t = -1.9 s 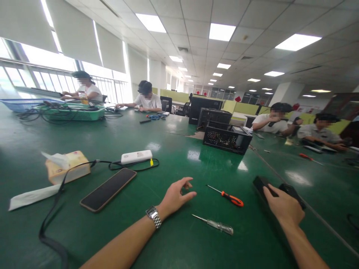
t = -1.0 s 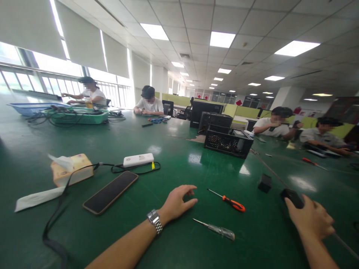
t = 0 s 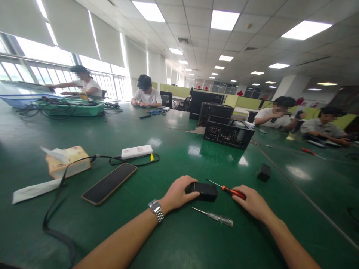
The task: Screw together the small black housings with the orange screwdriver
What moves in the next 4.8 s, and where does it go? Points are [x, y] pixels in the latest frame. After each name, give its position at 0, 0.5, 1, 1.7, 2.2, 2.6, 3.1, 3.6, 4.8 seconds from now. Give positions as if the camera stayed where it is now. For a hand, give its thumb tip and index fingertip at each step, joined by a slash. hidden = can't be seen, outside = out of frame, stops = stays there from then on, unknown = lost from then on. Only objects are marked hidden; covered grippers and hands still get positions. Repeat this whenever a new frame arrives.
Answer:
small black housing: [202, 191] [197, 185] [199, 188] [200, 186] [200, 186] [195, 185] [195, 185] [204, 189] [218, 186]
orange-handled screwdriver: [228, 190] [231, 185] [232, 186] [229, 195] [228, 197] [228, 191] stops
clear-handled tester screwdriver: [214, 217] [214, 217] [214, 217] [214, 217] [214, 217] [214, 217] [218, 201] [212, 205] [214, 214]
left hand: [198, 194]/[198, 184] [194, 191]/[196, 179] [196, 194]/[199, 182] [196, 193]/[197, 182] [196, 193]/[197, 182] [191, 188]/[190, 180] [191, 187]/[190, 180] [199, 196]/[198, 184] [200, 195]/[197, 179]
right hand: [233, 195]/[231, 190] [243, 186]/[236, 185] [242, 193]/[241, 186] [240, 191]/[237, 195] [238, 196]/[237, 197] [232, 194]/[235, 195] [223, 208]/[227, 214] [213, 208]/[216, 216] [223, 190]/[219, 180]

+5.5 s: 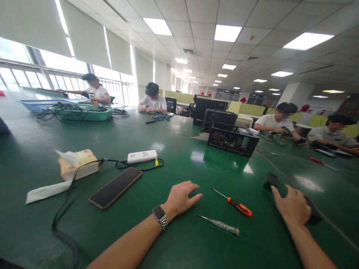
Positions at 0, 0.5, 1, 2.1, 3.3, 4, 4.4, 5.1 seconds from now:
small black housing: [271, 182] [261, 177] [206, 197] [202, 192] [202, 191] [210, 195] stops
small black housing: [310, 211] [304, 207] stops
orange-handled screwdriver: [233, 203] [233, 203] [230, 199] [236, 197] [231, 202] [232, 208] [231, 209] [224, 211]
left hand: [201, 195]/[199, 190] [202, 198]/[201, 190] [205, 200]/[205, 184] [201, 200]/[203, 187] [200, 199]/[201, 187] [206, 204]/[207, 191] [205, 201]/[208, 189] [205, 199]/[208, 188]
right hand: [275, 186]/[287, 186] [264, 181]/[270, 184] [227, 204]/[224, 190] [244, 198]/[239, 192] [236, 198]/[237, 206] [243, 218]/[237, 210] [233, 210]/[235, 215] [228, 221]/[223, 215]

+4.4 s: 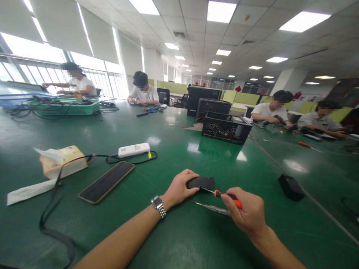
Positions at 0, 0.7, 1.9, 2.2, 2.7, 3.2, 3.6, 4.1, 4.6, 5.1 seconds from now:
small black housing: [201, 184] [200, 183] [192, 180] [193, 180] [192, 180] [194, 180] [194, 180] [195, 180] stops
orange-handled screwdriver: [222, 195] [214, 197] [223, 181] stops
clear-handled tester screwdriver: [215, 208] [215, 208] [219, 197] [220, 195] [222, 192] [214, 193] [215, 194] [211, 196] [203, 194] [203, 191]
left hand: [199, 190]/[201, 178] [199, 187]/[201, 177] [190, 182]/[189, 175] [190, 183]/[189, 176] [191, 183]/[189, 176] [193, 184]/[191, 177] [193, 184]/[191, 177] [194, 185]/[192, 176] stops
right hand: [224, 196]/[226, 200] [219, 207]/[214, 202] [221, 198]/[222, 205] [221, 194]/[222, 200] [224, 193]/[223, 196] [216, 194]/[215, 196] [218, 196]/[218, 196] [212, 198]/[213, 204] [204, 196]/[206, 202] [204, 193]/[207, 198]

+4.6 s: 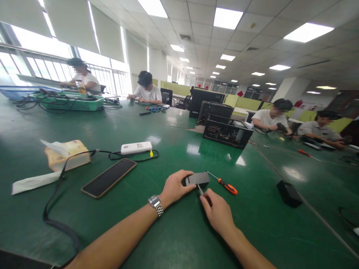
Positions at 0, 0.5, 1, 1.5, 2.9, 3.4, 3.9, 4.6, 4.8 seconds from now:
small black housing: [197, 180] [198, 179] [196, 181] [197, 187] [268, 175] stops
small black housing: [289, 194] [289, 194] [289, 194] [289, 194] [288, 190] [249, 172] [200, 184] [198, 178] [198, 179]
orange-handled screwdriver: [223, 184] [223, 184] [223, 184] [223, 184] [223, 184] [223, 184] [223, 184] [230, 178] [230, 179]
clear-handled tester screwdriver: [203, 194] [203, 191] [213, 199] [214, 206] stops
left hand: [194, 186]/[194, 174] [193, 186]/[194, 175] [193, 186]/[194, 174] [197, 192]/[198, 180] [190, 179]/[191, 174] [193, 183]/[193, 174] [197, 186]/[197, 175] stops
right hand: [204, 197]/[206, 202] [204, 194]/[207, 198] [213, 202]/[218, 208] [206, 193]/[201, 181] [276, 183]/[280, 182] [255, 180]/[259, 172] [226, 188]/[225, 180] [245, 180]/[240, 178] [245, 181]/[241, 180]

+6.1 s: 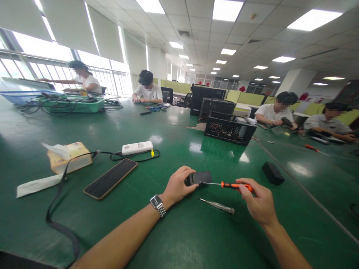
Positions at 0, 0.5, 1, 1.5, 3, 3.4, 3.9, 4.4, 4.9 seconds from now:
small black housing: [199, 179] [198, 179] [199, 182] [198, 182] [199, 182] [198, 182] [201, 186] [305, 191] [295, 188]
clear-handled tester screwdriver: [218, 205] [218, 205] [218, 205] [222, 208] [210, 194] [216, 193] [224, 222] stops
left hand: [197, 185]/[198, 173] [197, 185]/[198, 175] [195, 186]/[194, 177] [195, 186]/[193, 179] [197, 186]/[195, 178] [195, 186]/[194, 177] [200, 193]/[199, 180] [195, 182]/[195, 174] [193, 182]/[193, 177]
right hand: [242, 186]/[236, 184] [231, 192]/[231, 189] [234, 184]/[237, 187] [225, 211]/[225, 214] [208, 196]/[205, 196] [216, 195]/[221, 206] [209, 197]/[202, 181] [306, 191]/[318, 195] [291, 185]/[300, 185]

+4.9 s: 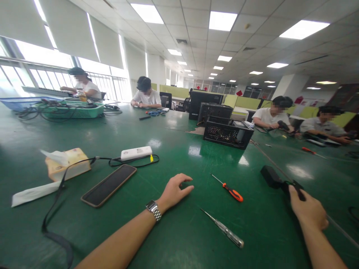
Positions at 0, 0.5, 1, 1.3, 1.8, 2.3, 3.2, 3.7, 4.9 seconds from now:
small black housing: [271, 176] [271, 176] [271, 176] [271, 176] [271, 176] [271, 176] [210, 188] [199, 189] [199, 189]
small black housing: [295, 192] [293, 188] [294, 190] [301, 195] [301, 196] [297, 195] [307, 200] stops
left hand: [193, 187]/[193, 182] [193, 187]/[193, 183] [192, 187]/[193, 183] [192, 187]/[193, 184] [192, 187]/[193, 184] [192, 187]/[193, 185] [200, 198]/[200, 173] [196, 193]/[198, 179] [193, 193]/[195, 183]
right hand: [290, 188]/[300, 189] [297, 193]/[297, 189] [300, 195]/[300, 192] [301, 196]/[309, 197] [307, 199]/[313, 202] [289, 188]/[294, 187] [221, 195]/[215, 188] [232, 188]/[230, 183] [228, 191]/[224, 186]

